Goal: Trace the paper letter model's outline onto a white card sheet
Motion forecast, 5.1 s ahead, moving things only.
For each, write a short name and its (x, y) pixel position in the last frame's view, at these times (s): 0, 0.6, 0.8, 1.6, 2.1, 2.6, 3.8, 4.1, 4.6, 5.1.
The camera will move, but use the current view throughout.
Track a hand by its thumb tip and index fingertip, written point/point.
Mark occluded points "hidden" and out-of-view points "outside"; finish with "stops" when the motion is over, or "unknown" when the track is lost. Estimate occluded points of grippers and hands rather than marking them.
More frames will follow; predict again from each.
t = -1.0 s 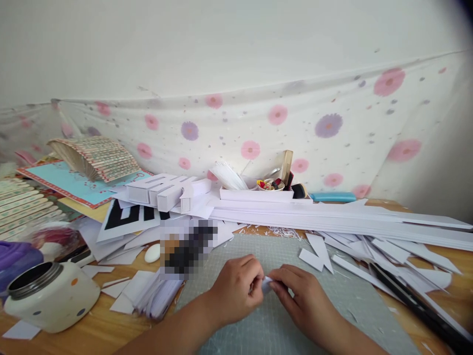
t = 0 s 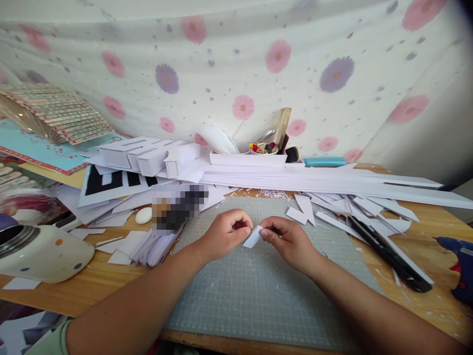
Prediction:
small white paper piece: (252, 237) (253, 237) (253, 238) (252, 240) (253, 236) (254, 236) (251, 236) (250, 237) (253, 235) (262, 195)
left hand: (247, 228)/(248, 233) (244, 236)/(246, 238) (244, 239)/(244, 240) (248, 232)/(250, 237) (243, 236)/(244, 238) (240, 226)/(241, 229) (252, 227)/(249, 232) (245, 233)/(249, 236) (239, 239)/(242, 236) (243, 223)/(239, 227)
right hand: (261, 231)/(258, 236) (258, 234)/(256, 239) (257, 236)/(257, 242) (259, 232)/(257, 238) (257, 235)/(256, 242) (261, 230)/(260, 237) (259, 230)/(259, 238) (259, 232)/(257, 239) (257, 233)/(255, 240) (278, 209)/(274, 198)

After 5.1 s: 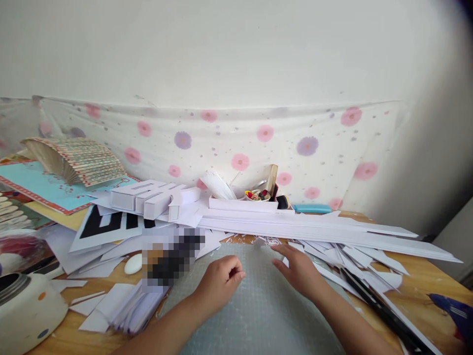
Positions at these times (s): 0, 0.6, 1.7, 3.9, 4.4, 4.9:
small white paper piece: (259, 243) (247, 243) stops
long white card strip: hidden (314, 228) (247, 253) (188, 322) (176, 328) (214, 317)
left hand: (241, 274)/(237, 279) (239, 278)/(244, 281) (240, 269)/(249, 248) unknown
right hand: (275, 258)/(270, 246) (272, 227)/(272, 219) (290, 243)/(280, 237) (310, 237)/(308, 228) (291, 255)/(294, 252) (285, 259)/(287, 259)

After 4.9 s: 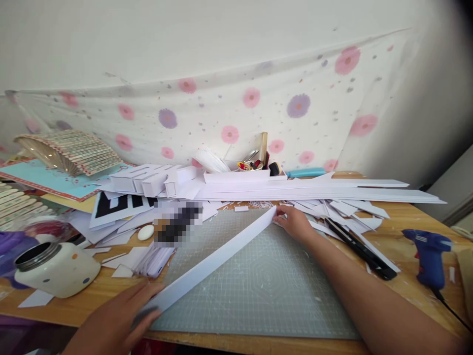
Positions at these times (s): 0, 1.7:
long white card strip: (211, 262) (220, 247)
left hand: (158, 309)/(163, 288) (178, 274)/(182, 282)

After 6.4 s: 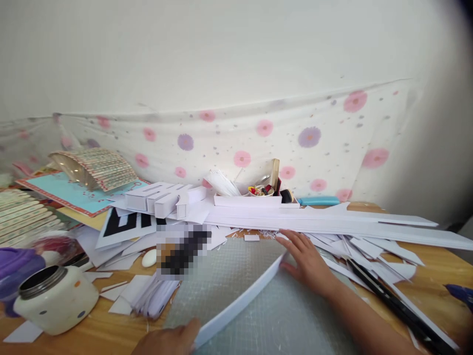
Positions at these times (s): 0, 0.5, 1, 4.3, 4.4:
long white card strip: (242, 300) (165, 282) hidden (253, 234) (253, 234)
right hand: (286, 261)/(274, 240) (294, 241)/(292, 240) unknown

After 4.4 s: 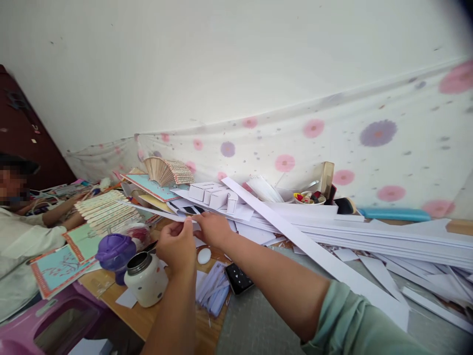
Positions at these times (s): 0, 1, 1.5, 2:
black smartphone: (240, 276) (268, 269) (237, 268) (230, 255)
large white card sheet: (164, 214) (361, 174) (364, 222) (355, 271)
left hand: (185, 217)/(181, 222) (255, 288)/(251, 252) (227, 285)/(217, 263) (220, 273)/(214, 248)
right hand: (196, 231)/(198, 220) (407, 230)/(412, 231) (422, 263)/(421, 252) (445, 262)/(432, 260)

